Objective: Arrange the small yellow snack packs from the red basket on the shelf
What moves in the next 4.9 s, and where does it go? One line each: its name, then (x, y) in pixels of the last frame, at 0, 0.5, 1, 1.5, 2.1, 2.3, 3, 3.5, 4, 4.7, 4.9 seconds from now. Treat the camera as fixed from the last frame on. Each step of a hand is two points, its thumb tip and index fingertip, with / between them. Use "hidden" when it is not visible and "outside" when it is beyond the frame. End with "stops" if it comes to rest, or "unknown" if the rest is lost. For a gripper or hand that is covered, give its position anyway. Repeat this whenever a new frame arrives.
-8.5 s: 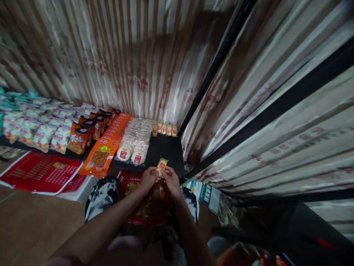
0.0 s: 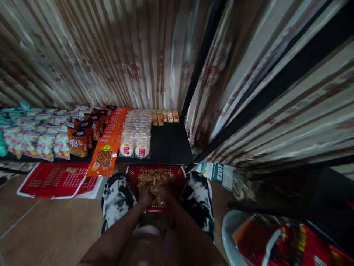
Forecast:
small yellow snack pack: hidden (157, 188) (162, 186) (160, 181) (161, 179) (161, 176) (161, 170) (165, 165) (169, 148) (171, 138) (171, 136)
left hand: (151, 197)/(152, 185) (152, 194)/(152, 187) (157, 195)/(158, 184) (157, 187)/(158, 182) (156, 183)/(156, 180) (156, 177)/(153, 175) (159, 168)/(158, 163) (164, 162)/(164, 157) (165, 152)/(166, 149) (168, 143)/(169, 140) (169, 141)/(169, 137)

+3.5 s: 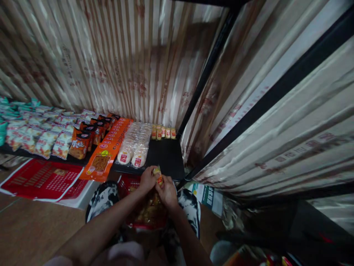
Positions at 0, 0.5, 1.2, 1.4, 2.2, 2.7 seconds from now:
small yellow snack pack: (158, 177) (164, 158) (167, 149) (167, 147) (167, 136) (167, 131)
left hand: (157, 174)/(158, 169) (160, 164)/(161, 161) (164, 157)/(164, 153) (164, 155)/(165, 151) (165, 145)/(167, 142) (165, 142)/(166, 139)
right hand: (158, 182)/(159, 177) (165, 168)/(165, 161) (166, 158)/(166, 153) (166, 157)/(167, 151) (166, 147)/(168, 143) (165, 144)/(166, 140)

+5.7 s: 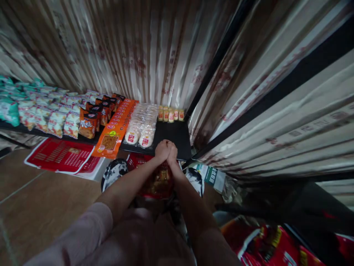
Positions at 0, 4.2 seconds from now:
left hand: (170, 144)/(171, 143) (153, 174)/(154, 170)

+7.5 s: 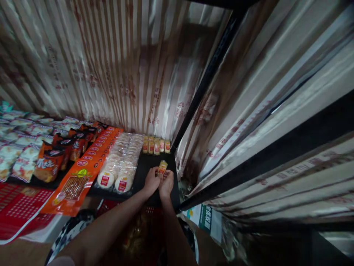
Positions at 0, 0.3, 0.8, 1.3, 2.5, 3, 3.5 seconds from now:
small yellow snack pack: (162, 168) (164, 163) (166, 155) (166, 152) (163, 150) stops
left hand: (160, 175)/(161, 170) (162, 169)/(163, 165) (165, 162)/(166, 159) (165, 158)/(167, 155) unknown
right hand: (163, 174)/(164, 172) (164, 169)/(166, 167) (166, 162)/(167, 161) (165, 158)/(166, 156) (165, 158)/(165, 152) (163, 163)/(162, 157) (156, 183)/(152, 176)

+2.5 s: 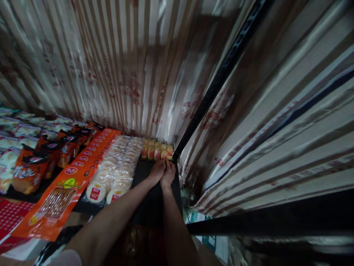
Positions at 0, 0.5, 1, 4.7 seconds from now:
right hand: (166, 166)/(166, 158) (164, 172)/(162, 164) (155, 197)/(151, 187) unknown

